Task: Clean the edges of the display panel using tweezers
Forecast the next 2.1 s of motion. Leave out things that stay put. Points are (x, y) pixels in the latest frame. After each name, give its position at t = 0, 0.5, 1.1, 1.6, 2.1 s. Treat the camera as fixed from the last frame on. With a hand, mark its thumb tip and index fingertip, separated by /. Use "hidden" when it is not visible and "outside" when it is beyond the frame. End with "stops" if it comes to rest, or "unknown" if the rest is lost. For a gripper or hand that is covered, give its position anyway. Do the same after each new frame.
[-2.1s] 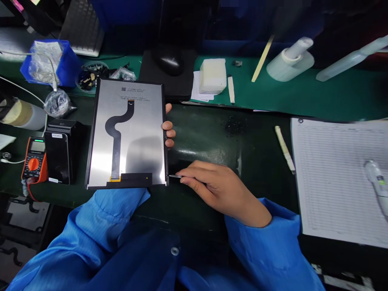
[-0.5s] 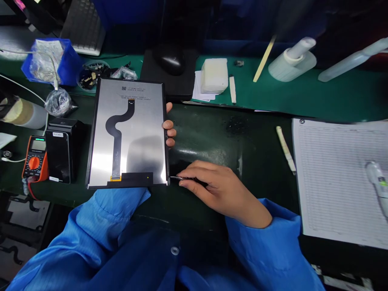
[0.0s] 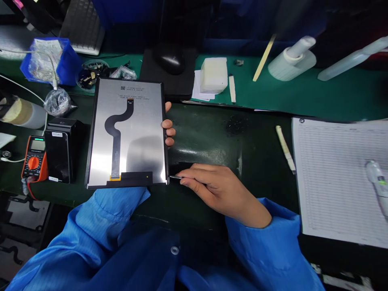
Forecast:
left hand: (150, 105)/(169, 105) (147, 104)/(169, 105) (150, 107)/(167, 104) (147, 108)/(166, 103) (143, 110)/(164, 102)

